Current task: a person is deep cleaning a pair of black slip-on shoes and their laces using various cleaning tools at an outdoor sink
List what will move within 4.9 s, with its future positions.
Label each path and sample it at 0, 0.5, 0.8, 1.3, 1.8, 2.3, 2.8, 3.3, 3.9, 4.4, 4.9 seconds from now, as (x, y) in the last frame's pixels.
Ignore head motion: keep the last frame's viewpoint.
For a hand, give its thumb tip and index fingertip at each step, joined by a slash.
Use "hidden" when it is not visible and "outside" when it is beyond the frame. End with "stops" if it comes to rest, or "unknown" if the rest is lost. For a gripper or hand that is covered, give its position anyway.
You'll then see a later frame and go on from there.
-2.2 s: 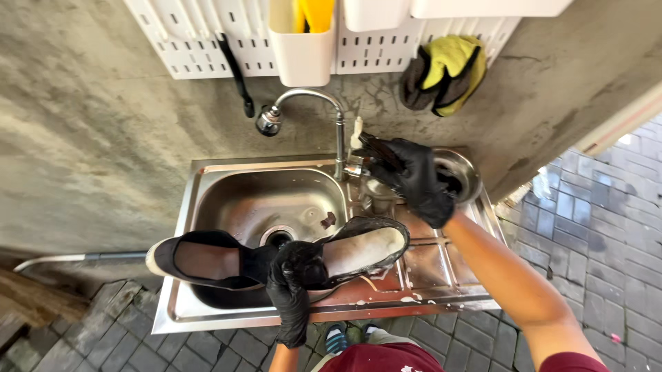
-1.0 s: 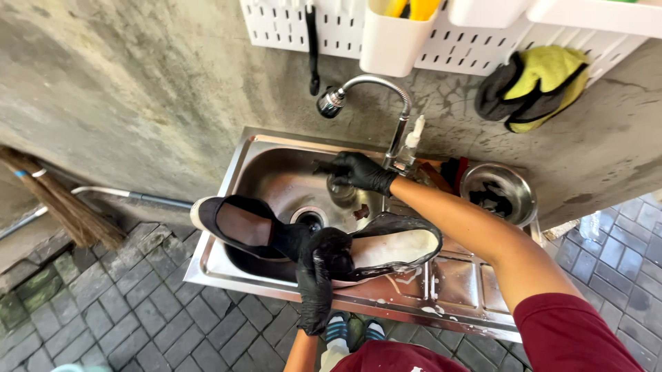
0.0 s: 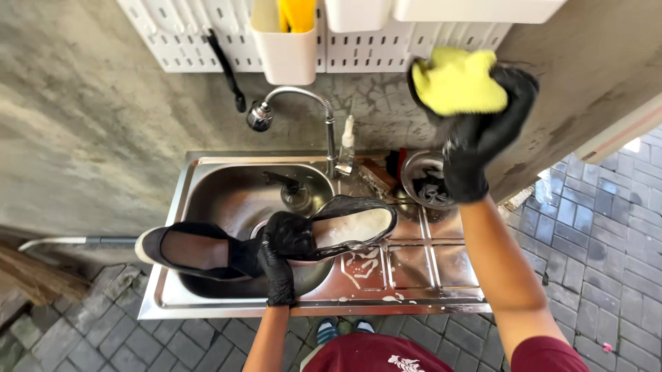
black canvas shoe with white sole: (341, 228) (344, 230) (343, 229) (346, 226) (337, 227) (335, 223) (336, 222) (335, 224) (321, 231) (322, 233) (320, 228)
yellow and grey microfiber cloth: (460, 86) (504, 109) (480, 148) (295, 225) (430, 204) (344, 248) (461, 200) (373, 238) (350, 230) (389, 221) (341, 227)
left hand: (267, 236)/(274, 222) (286, 244)/(277, 227) (287, 239)/(276, 223) (269, 227)/(275, 214) (275, 232)/(279, 223) (271, 220)/(283, 228) (261, 222)/(280, 226) (270, 223)/(284, 228) (275, 233)/(295, 230) (289, 234)/(301, 221) (294, 224)/(289, 212)
right hand: (485, 100)/(493, 79) (462, 131)/(480, 115) (404, 185)/(408, 167) (288, 249)/(287, 227) (387, 262)/(384, 230) (339, 256)/(331, 236) (464, 195)/(482, 182) (375, 218)/(374, 224) (362, 234)/(359, 212) (333, 229)/(342, 227) (329, 248)/(316, 237)

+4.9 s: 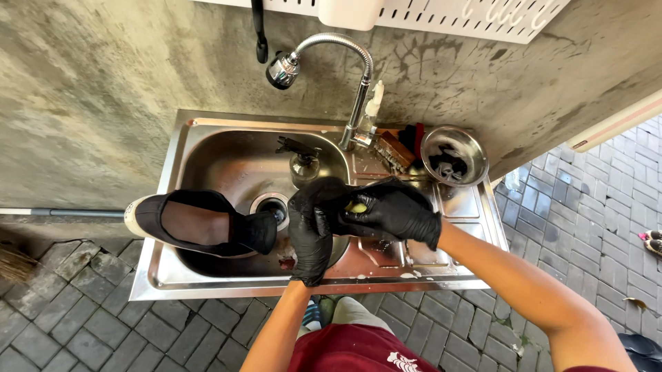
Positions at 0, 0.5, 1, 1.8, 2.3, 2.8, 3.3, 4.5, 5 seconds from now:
black canvas shoe with white sole: (346, 207) (372, 215) (375, 219) (379, 219) (369, 218) (357, 219) (363, 227) (422, 218) (468, 224)
yellow and grey microfiber cloth: (358, 208) (389, 218) (424, 230) (435, 219) (441, 190) (411, 205) (415, 206) (453, 227) (477, 241)
left hand: (318, 201)/(312, 188) (333, 217)/(337, 195) (346, 226)/(351, 200) (345, 235)/(349, 209) (317, 225)/(324, 203) (310, 235)/(316, 212) (322, 261)/(321, 240) (411, 213)/(401, 183) (463, 246)/(458, 212)
right hand: (349, 229)/(336, 216) (384, 214)/(400, 212) (406, 223)/(399, 226) (412, 221)/(441, 185) (431, 210)/(453, 178) (406, 212)/(410, 207) (412, 202)/(406, 191) (429, 216)/(419, 211) (415, 250)/(412, 231)

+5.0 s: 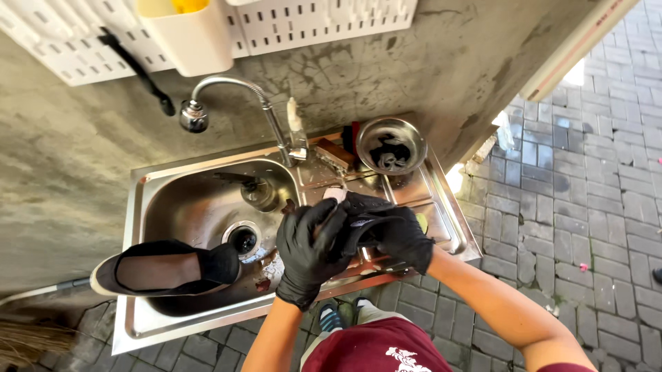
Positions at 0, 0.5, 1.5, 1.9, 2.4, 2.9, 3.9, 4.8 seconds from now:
black canvas shoe with white sole: (360, 217) (378, 215) (331, 213) (310, 220) (315, 236) (332, 233) (334, 229) (332, 236)
yellow and grey microfiber cloth: (416, 222) (414, 233) (339, 231) (362, 219) (375, 174) (349, 202) (381, 214) (372, 232)
left hand: (359, 240)/(350, 208) (362, 246)/(358, 219) (297, 239)/(288, 219) (264, 242)/(257, 231) (248, 223)/(250, 221) (285, 189)/(278, 185) (291, 207)/(278, 202) (327, 222)/(329, 220)
right hand: (360, 245)/(353, 227) (404, 238)/(393, 216) (323, 266)/(307, 248) (325, 232)/(331, 230) (361, 165)/(363, 160) (315, 213)/(326, 212) (353, 201)/(354, 205) (350, 234)/(342, 225)

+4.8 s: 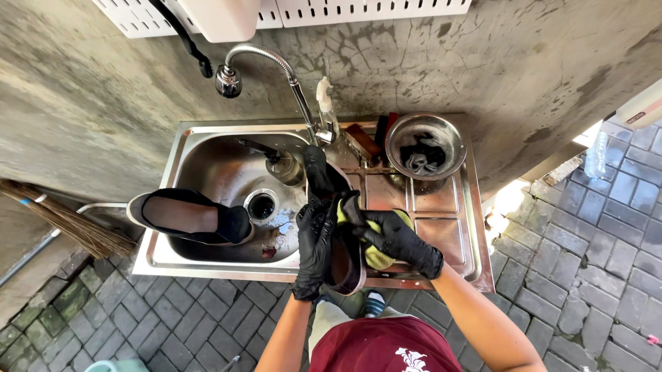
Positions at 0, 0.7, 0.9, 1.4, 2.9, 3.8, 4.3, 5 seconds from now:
black canvas shoe with white sole: (337, 227) (335, 217) (335, 217) (335, 214) (348, 221) (346, 212) (346, 215) (342, 215)
yellow and grey microfiber cloth: (379, 234) (358, 229) (379, 244) (385, 265) (479, 209) (435, 209) (378, 186) (386, 213)
left hand: (334, 212)/(339, 210) (322, 205)/(327, 207) (327, 201)/(331, 204) (323, 202)/(326, 205) (366, 167)/(376, 154) (331, 173)/(325, 179) (347, 196)/(350, 193) (335, 203)/(343, 185)
right hand: (355, 230)/(350, 219) (348, 230)/(345, 223) (365, 242)/(357, 232) (372, 272)/(364, 266) (498, 196)/(483, 178) (440, 185)/(458, 155) (371, 168)/(378, 145) (363, 211)/(355, 186)

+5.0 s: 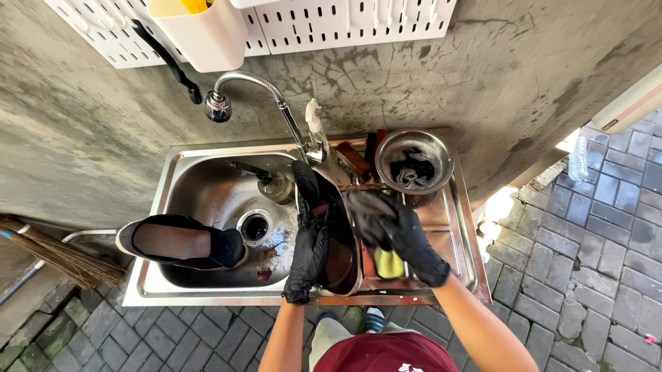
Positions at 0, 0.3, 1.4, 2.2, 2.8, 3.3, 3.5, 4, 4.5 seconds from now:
black canvas shoe with white sole: (333, 231) (316, 225) (330, 210) (330, 209) (327, 209) (323, 207) (323, 211) (310, 212) (336, 211)
yellow and grey microfiber cloth: (376, 227) (359, 255) (408, 241) (386, 215) (407, 214) (394, 230) (402, 237) (312, 219) (278, 239)
left hand: (325, 219)/(332, 201) (306, 217)/(307, 207) (312, 239)/(327, 209) (329, 230)/(330, 224) (273, 197)/(265, 200) (346, 216)/(337, 217) (316, 215)/(316, 212) (272, 214)/(271, 205) (270, 219)/(268, 206)
right hand: (354, 226)/(344, 202) (345, 237)/(331, 215) (397, 236)/(395, 206) (382, 233)/(368, 214) (400, 210)/(415, 196) (369, 214)/(387, 206) (381, 221)/(402, 205) (297, 198)/(310, 174) (271, 265)/(268, 243)

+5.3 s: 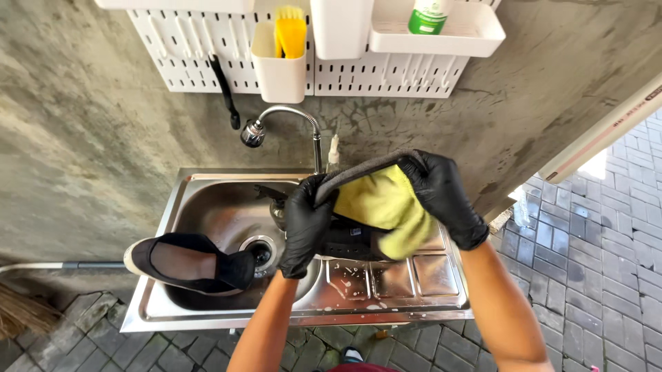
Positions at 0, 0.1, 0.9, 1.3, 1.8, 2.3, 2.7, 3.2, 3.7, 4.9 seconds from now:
yellow and grey microfiber cloth: (381, 200) (389, 194) (371, 182) (294, 182) (240, 195) (239, 203) (222, 197) (226, 192) (227, 192) (210, 186)
left hand: (337, 190)/(331, 173) (330, 179)/(324, 168) (357, 191)/(355, 165) (296, 182)/(279, 154) (231, 196)/(227, 186) (229, 188)/(231, 175) (226, 213)/(228, 198) (231, 195)/(228, 182) (230, 190)/(227, 184) (220, 202)/(222, 193)
right hand: (399, 164)/(398, 161) (391, 180)/(393, 157) (374, 200)/(378, 177) (287, 217)/(285, 182) (245, 191)/(248, 187) (236, 222)/(237, 188) (227, 197)/(217, 184) (229, 186)/(229, 184) (227, 187)/(232, 190) (215, 175)/(212, 169)

